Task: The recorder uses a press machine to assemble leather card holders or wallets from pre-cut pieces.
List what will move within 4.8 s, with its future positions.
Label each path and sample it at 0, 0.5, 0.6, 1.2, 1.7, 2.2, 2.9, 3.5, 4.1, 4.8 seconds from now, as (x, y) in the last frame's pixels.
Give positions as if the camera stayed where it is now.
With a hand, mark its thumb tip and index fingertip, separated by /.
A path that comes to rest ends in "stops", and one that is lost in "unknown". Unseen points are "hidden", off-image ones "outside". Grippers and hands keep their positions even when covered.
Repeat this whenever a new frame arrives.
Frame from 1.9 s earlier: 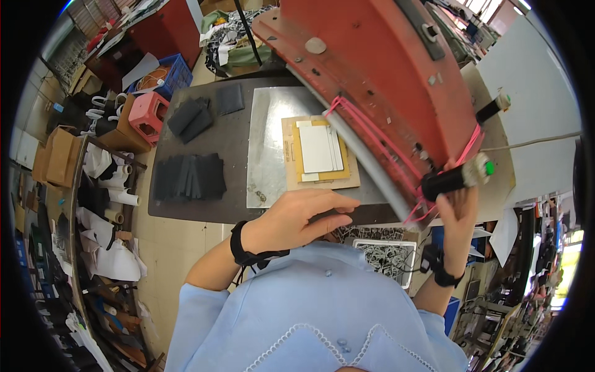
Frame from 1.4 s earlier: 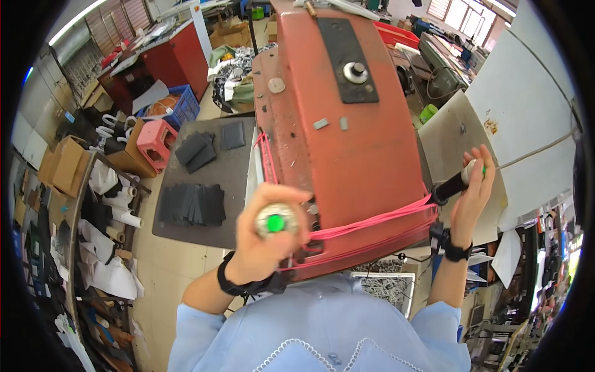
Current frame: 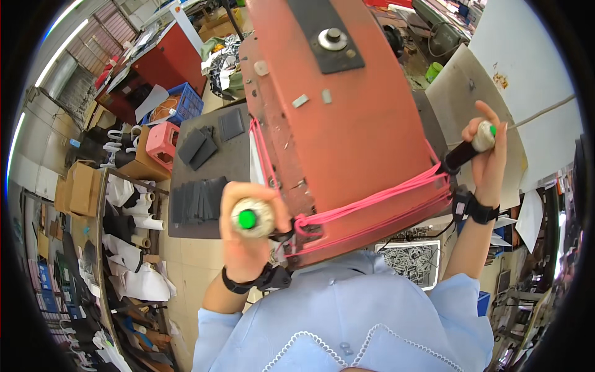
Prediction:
red press swing head: (339, 116) (383, 94) (390, 91) (383, 65) stops
black and white card holder panel: (316, 162) (316, 162) (316, 162) (316, 163) (321, 161) (338, 180) (325, 177) (330, 155) (335, 159) (233, 197)
thin black leather trim strip: hidden hidden hidden hidden hidden hidden (355, 183) (385, 176) hidden hidden
left hand: (217, 247)/(271, 192) (377, 240)/(392, 195) (316, 190)/(315, 174) (301, 161)/(291, 162) (307, 158)/(297, 141) (312, 195)/(324, 190) (309, 166)/(309, 171) (306, 143)/(308, 151) (309, 146)/(315, 155) (224, 200)/(212, 179)
right hand: (506, 123)/(479, 103) (500, 155)/(466, 129) (499, 151)/(470, 125) (385, 168)/(387, 146) (353, 176)/(348, 165) (358, 165)/(345, 162) (354, 167)/(343, 164) (391, 187)/(387, 182) (443, 230)/(446, 219) (361, 195)/(358, 185)

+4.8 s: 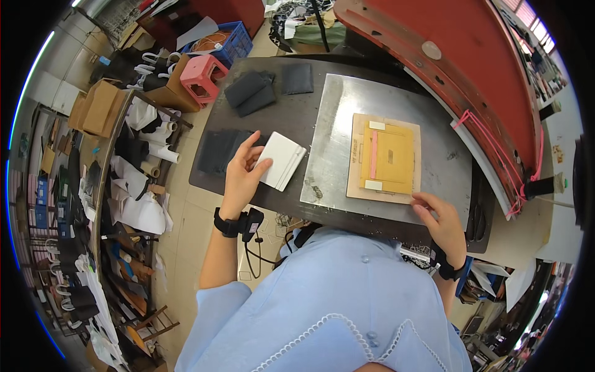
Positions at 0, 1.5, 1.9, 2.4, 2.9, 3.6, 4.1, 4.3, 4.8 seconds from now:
black and white card holder panel: (256, 100) (255, 73) (386, 170) (402, 164) (398, 149) (396, 160) (391, 161) stops
left hand: (270, 163)/(261, 133) (237, 82)/(238, 68) (364, 174)/(367, 161) (359, 166)/(359, 159) (379, 163)/(378, 148) (359, 165)/(361, 152) (366, 170)/(368, 157) (368, 173)/(371, 157) (370, 176)/(377, 153)
right hand: (419, 208)/(417, 196) (421, 195)/(418, 188) (409, 188)/(397, 174) (421, 164)/(415, 161) (414, 161)/(408, 153) (414, 163)/(409, 161) (408, 166)/(408, 157) (406, 168)/(410, 157) (402, 168)/(409, 154)

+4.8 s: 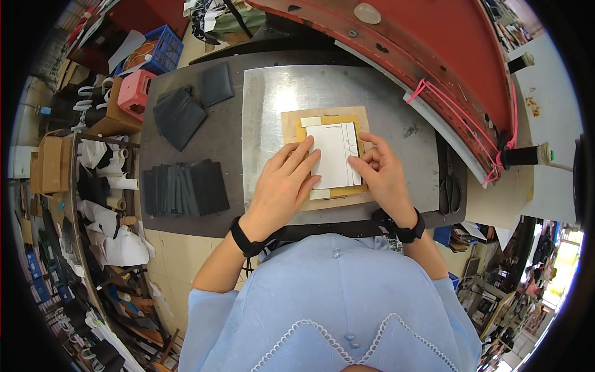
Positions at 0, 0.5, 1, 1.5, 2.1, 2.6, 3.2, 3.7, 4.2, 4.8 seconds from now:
left hand: (315, 179)/(318, 153) (313, 178)/(315, 153) (312, 178)/(313, 144) (312, 179)/(312, 144) (312, 179)/(317, 144) (317, 182)/(316, 149) (317, 180)/(318, 148) (318, 182)/(322, 152) (317, 182)/(329, 148) (318, 179)/(329, 145)
right hand: (352, 160)/(358, 141) (350, 161)/(354, 141) (350, 161)/(354, 141) (349, 161)/(355, 140) (349, 160)/(354, 139) (350, 163)/(350, 144) (338, 176)/(336, 143) (334, 181)/(337, 145) (339, 183)/(338, 155) (351, 175)/(350, 149)

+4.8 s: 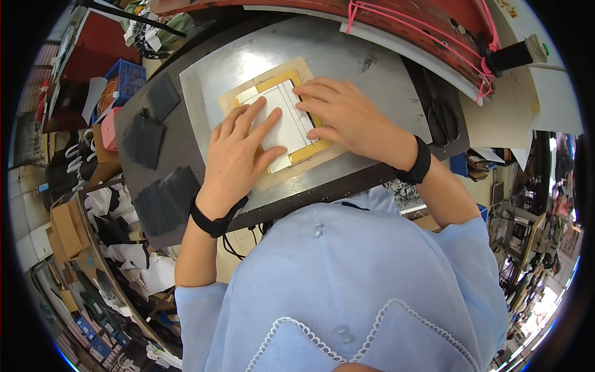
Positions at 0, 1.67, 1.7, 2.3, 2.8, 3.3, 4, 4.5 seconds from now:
red press swing head: (409, 7) (409, 7) (409, 7) outside outside (286, 56) (274, 51) (291, 55)
black and white card holder panel: (281, 121) (275, 131) (275, 131) (226, 229) (226, 229) (226, 229) hidden hidden
left hand: (279, 150)/(277, 112) (278, 143)/(270, 126) (277, 142)/(270, 125) (206, 194)/(202, 180) (282, 224)/(286, 209) (403, 305)/(413, 253) (187, 329)/(220, 292) (210, 364)/(239, 305)
right hand: (313, 133)/(302, 107) (305, 139)/(287, 117) (306, 138)/(288, 116) (518, 43)/(517, 37) (496, 68)/(505, 58) (563, 106)/(559, 82) (551, 93)/(535, 78) (566, 110)/(540, 74)

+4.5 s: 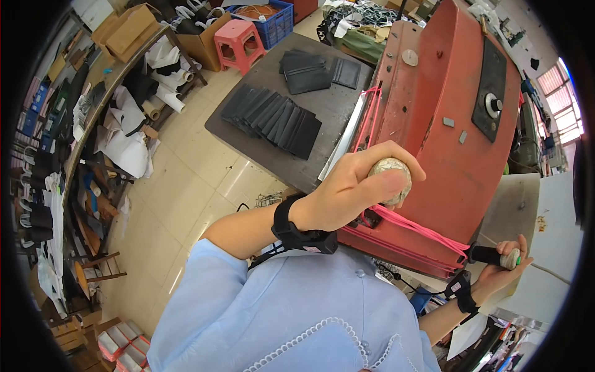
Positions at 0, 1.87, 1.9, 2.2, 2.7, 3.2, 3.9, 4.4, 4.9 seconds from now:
red press swing head: (439, 139) (481, 128) stops
black and white card holder panel: hidden (378, 118) (380, 121) (391, 169) (430, 170) (399, 182) (400, 179) (396, 177) (406, 185)
thin black leather trim strip: hidden (385, 95) (381, 96) (411, 151) (412, 145) (398, 154) (383, 187) (378, 195) (413, 181)
left hand: (400, 180)/(415, 176) (368, 119)/(373, 116) (366, 108)/(372, 107) (387, 140)/(393, 144) (402, 157)/(409, 156) (399, 167)/(400, 162) (399, 161)/(398, 159) (393, 153)/(394, 154) (386, 162)/(393, 157)
right hand: (528, 256)/(521, 234) (438, 194)/(439, 183) (434, 191)/(435, 179) (415, 181)/(407, 174) (428, 186)/(426, 179) (424, 192)/(424, 187) (425, 186)/(423, 182) (430, 182)/(430, 171) (433, 200)/(432, 193)

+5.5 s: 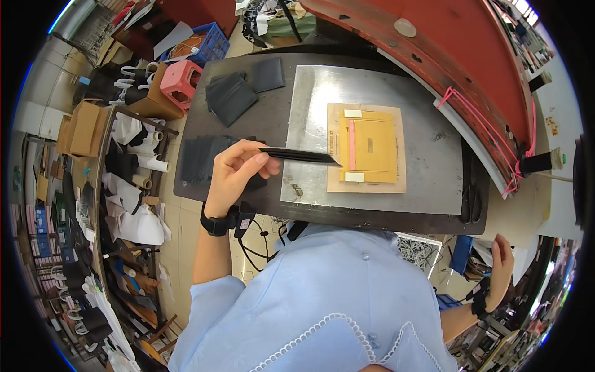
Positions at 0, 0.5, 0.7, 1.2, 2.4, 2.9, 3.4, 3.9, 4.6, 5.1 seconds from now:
black and white card holder panel: (299, 155) (254, 159) stops
black and white card holder panel: (234, 102) (234, 102) (234, 102) (235, 97) (379, 170) (370, 143) (364, 145) stops
left hand: (261, 153)/(268, 148) (225, 169)/(217, 161) (232, 130)/(221, 115) (233, 114)/(221, 97) (334, 165)/(350, 155) (348, 161)/(351, 142) (344, 160)/(348, 133) (349, 163)/(351, 135) (353, 167)/(360, 139) (352, 165)/(361, 140)
right hand: (496, 244)/(498, 236) (394, 182)/(392, 170) (385, 184)/(382, 172) (417, 194)/(414, 186) (396, 167)/(387, 167) (382, 146)/(385, 144) (384, 151)/(388, 136) (382, 156)/(382, 143) (379, 159)/(378, 143) (375, 161)/(372, 137)

